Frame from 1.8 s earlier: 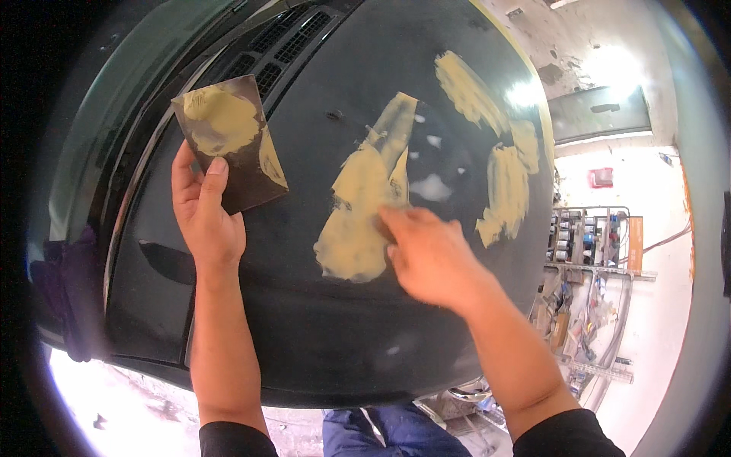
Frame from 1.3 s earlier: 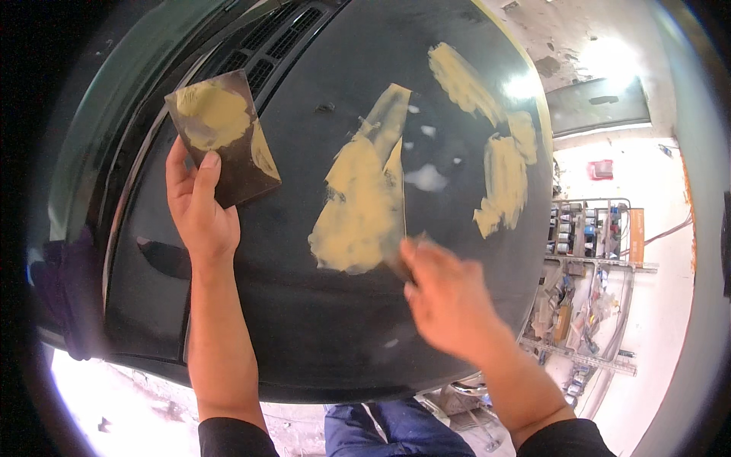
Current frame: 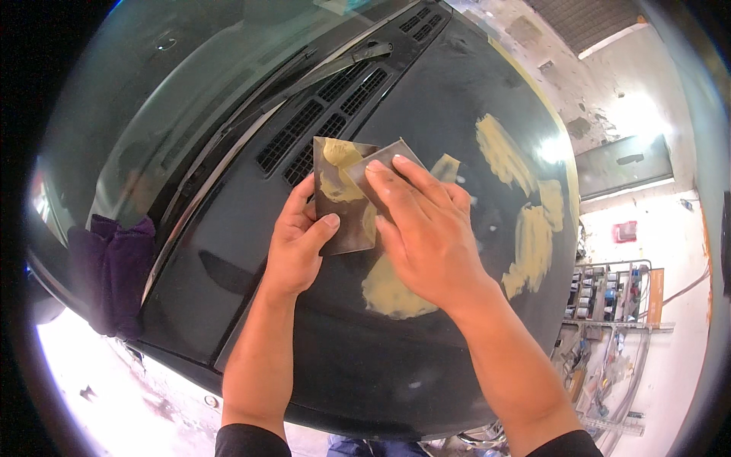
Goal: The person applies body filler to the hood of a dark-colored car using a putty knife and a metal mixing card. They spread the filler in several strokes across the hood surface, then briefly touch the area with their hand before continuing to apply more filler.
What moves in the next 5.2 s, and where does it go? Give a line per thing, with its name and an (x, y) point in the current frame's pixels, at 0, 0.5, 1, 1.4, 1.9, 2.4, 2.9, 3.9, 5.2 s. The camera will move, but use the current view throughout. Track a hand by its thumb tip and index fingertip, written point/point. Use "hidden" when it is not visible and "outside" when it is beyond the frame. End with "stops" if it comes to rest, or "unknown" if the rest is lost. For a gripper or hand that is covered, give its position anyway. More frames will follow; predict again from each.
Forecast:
metal mixing card with yellow filler: (345, 197) (323, 186) (326, 188) (326, 188) (327, 186) (323, 186) (323, 183) (324, 188) (318, 181)
flat metal putty knife: (386, 174) (461, 183) (463, 160) (472, 157) (451, 210) (433, 276) (429, 322) (460, 165) (453, 295)
left hand: (336, 218)/(328, 170) (316, 208)/(304, 166) (315, 206)/(302, 168) (315, 207)/(301, 168) (315, 207)/(301, 169) (312, 206)/(300, 167) (313, 202)/(300, 163) (316, 207)/(300, 167) (308, 202)/(294, 164)
right hand: (390, 220)/(376, 178) (464, 208)/(463, 170) (476, 173)/(468, 150) (481, 169)/(472, 145) (459, 225)/(452, 201) (441, 296)/(438, 269) (429, 352)/(428, 316) (471, 178)/(457, 153) (458, 318)/(453, 287)

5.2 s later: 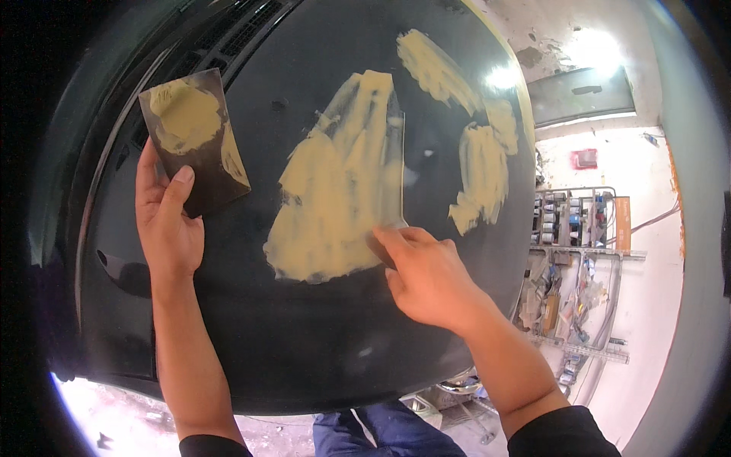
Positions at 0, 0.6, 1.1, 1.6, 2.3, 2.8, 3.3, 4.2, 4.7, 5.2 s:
metal mixing card with yellow filler: (195, 142) (195, 139) (199, 139) (196, 138) (197, 137) (193, 136) (195, 135) (223, 159) (193, 146) (187, 146)
flat metal putty knife: (386, 242) (401, 279) (377, 295) (359, 287) (389, 297) (404, 285) (422, 256) (329, 209) (366, 249) (445, 269)
left hand: (184, 170)/(169, 131) (182, 167)/(166, 132) (186, 166)/(172, 128) (185, 165)/(169, 127) (185, 165)/(167, 127) (182, 163)/(166, 126) (181, 164)/(168, 127) (207, 193)/(200, 137) (177, 178)/(168, 135) (174, 177)/(161, 139)
right hand: (397, 270)/(385, 233) (410, 310)/(402, 269) (381, 329)/(373, 287) (361, 323)/(349, 282) (393, 329)/(386, 291) (407, 316)/(401, 278) (426, 288)/(420, 249) (346, 249)/(320, 205) (371, 288)/(337, 277) (450, 299)/(427, 281)

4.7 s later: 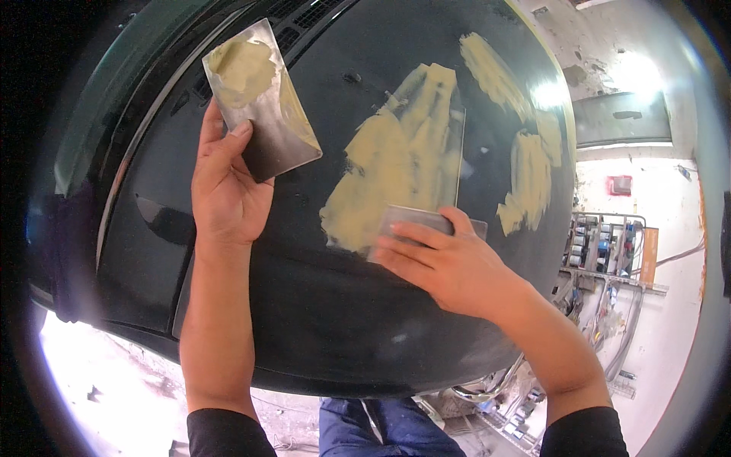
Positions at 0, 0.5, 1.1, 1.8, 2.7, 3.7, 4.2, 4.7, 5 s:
metal mixing card with yellow filler: (262, 101) (253, 101) (338, 97) (377, 122) (372, 120) (358, 127) stops
flat metal putty knife: (420, 232) (488, 266) (522, 177) (470, 163) (506, 124) (467, 118) (461, 167) (464, 225) (466, 252)
left hand: (241, 127)/(234, 87) (237, 127)/(225, 91) (333, 125)/(311, 80) (377, 151)/(356, 100) (372, 155)/(349, 97) (351, 147)/(330, 103) stops
right hand: (419, 272)/(387, 256) (488, 297)/(469, 276) (519, 205)/(524, 166) (473, 207)/(452, 172) (508, 150)/(506, 111) (480, 131)/(459, 111) (478, 185)/(460, 161) (476, 250)/(461, 218) (471, 281)/(461, 249)

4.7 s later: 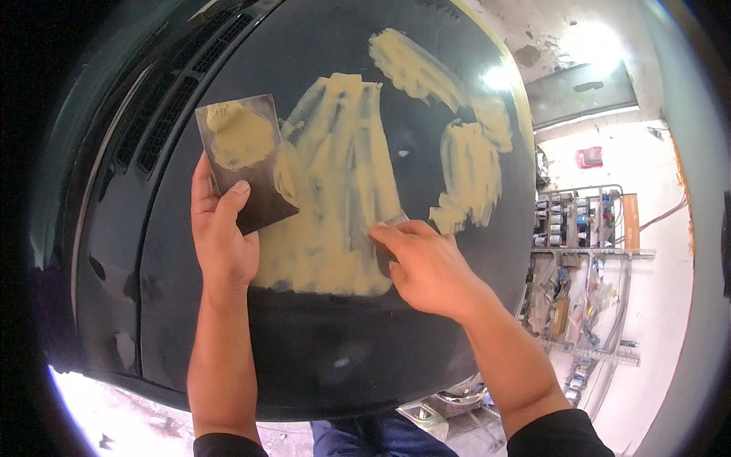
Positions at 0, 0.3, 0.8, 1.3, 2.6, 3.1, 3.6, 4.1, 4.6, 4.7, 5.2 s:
metal mixing card with yellow filler: (248, 165) (246, 162) (278, 174) (251, 164) (265, 168) (291, 175) (251, 164) stops
flat metal putty knife: (386, 239) (394, 266) (352, 221) (399, 136) (409, 244) (317, 135) (423, 117) (393, 111) (417, 195) (418, 198) (410, 113)
left hand: (241, 185)/(224, 143) (239, 186)/(223, 143) (271, 195)/(259, 150) (242, 187)/(227, 149) (253, 188)/(234, 147) (290, 204)/(275, 150) (253, 184)/(231, 144) stops
right hand: (403, 263)/(382, 231) (405, 296)/(388, 263) (364, 269)/(358, 207) (400, 162)/(394, 124) (403, 288)/(392, 247) (329, 196)/(299, 152) (434, 135)/(422, 105) (409, 126)/(392, 104) (431, 210)/(413, 182) (436, 205)/(416, 177) (419, 128)/(404, 107)

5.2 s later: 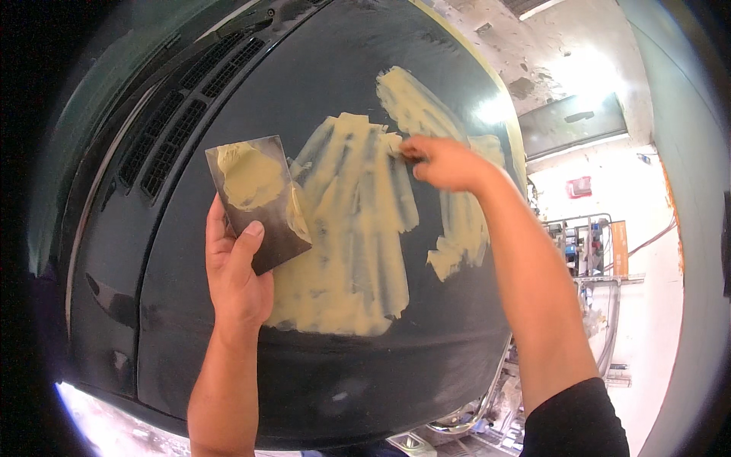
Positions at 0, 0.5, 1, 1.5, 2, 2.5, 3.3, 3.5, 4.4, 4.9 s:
flat metal putty knife: (410, 155) (428, 212) (411, 159) (429, 231) (404, 178) (425, 194) (423, 178) (398, 158) (380, 220) (427, 180)
right hand: (418, 171)/(404, 149) (434, 225)/(425, 198) (423, 174)/(407, 149) (435, 239)/(431, 214) (407, 194)/(401, 169) (428, 211)/(423, 184) (424, 197)/(419, 173) (404, 174)/(399, 152) (398, 236)/(386, 210) (430, 203)/(428, 178)

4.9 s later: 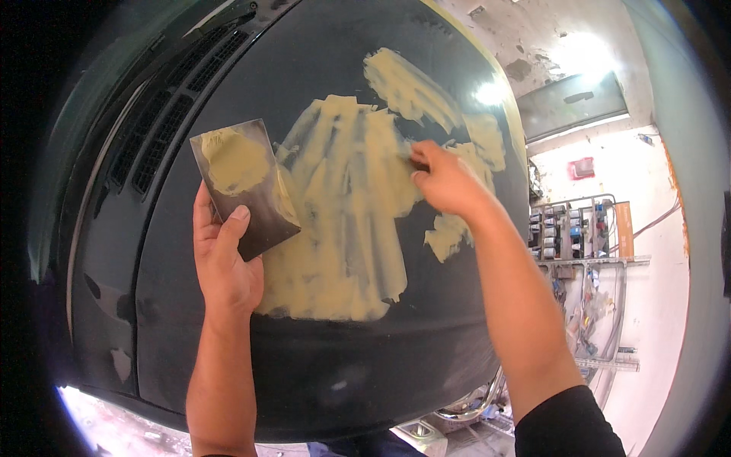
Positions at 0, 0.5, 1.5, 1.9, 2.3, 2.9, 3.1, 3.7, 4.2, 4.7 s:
metal mixing card with yellow filler: (246, 190) (235, 190) (274, 201) (298, 210) (274, 198) (270, 197) stops
flat metal putty knife: (416, 160) (405, 269) (418, 261) (359, 207) (422, 266) (394, 328) (410, 301) (413, 314) (407, 332) (409, 326)
left hand: (243, 210)/(225, 170) (232, 212)/(217, 173) (270, 229)/(255, 175) (292, 244)/(284, 181) (267, 227)/(250, 172) (263, 224)/(247, 172) stops
right hand: (419, 183)/(417, 158) (415, 279)/(409, 248) (409, 298)/(411, 253) (362, 252)/(353, 209) (425, 293)/(423, 255) (398, 358)/(391, 322) (411, 330)/(410, 290) (415, 343)/(411, 306) (415, 356)/(411, 320) (415, 349)/(409, 315)

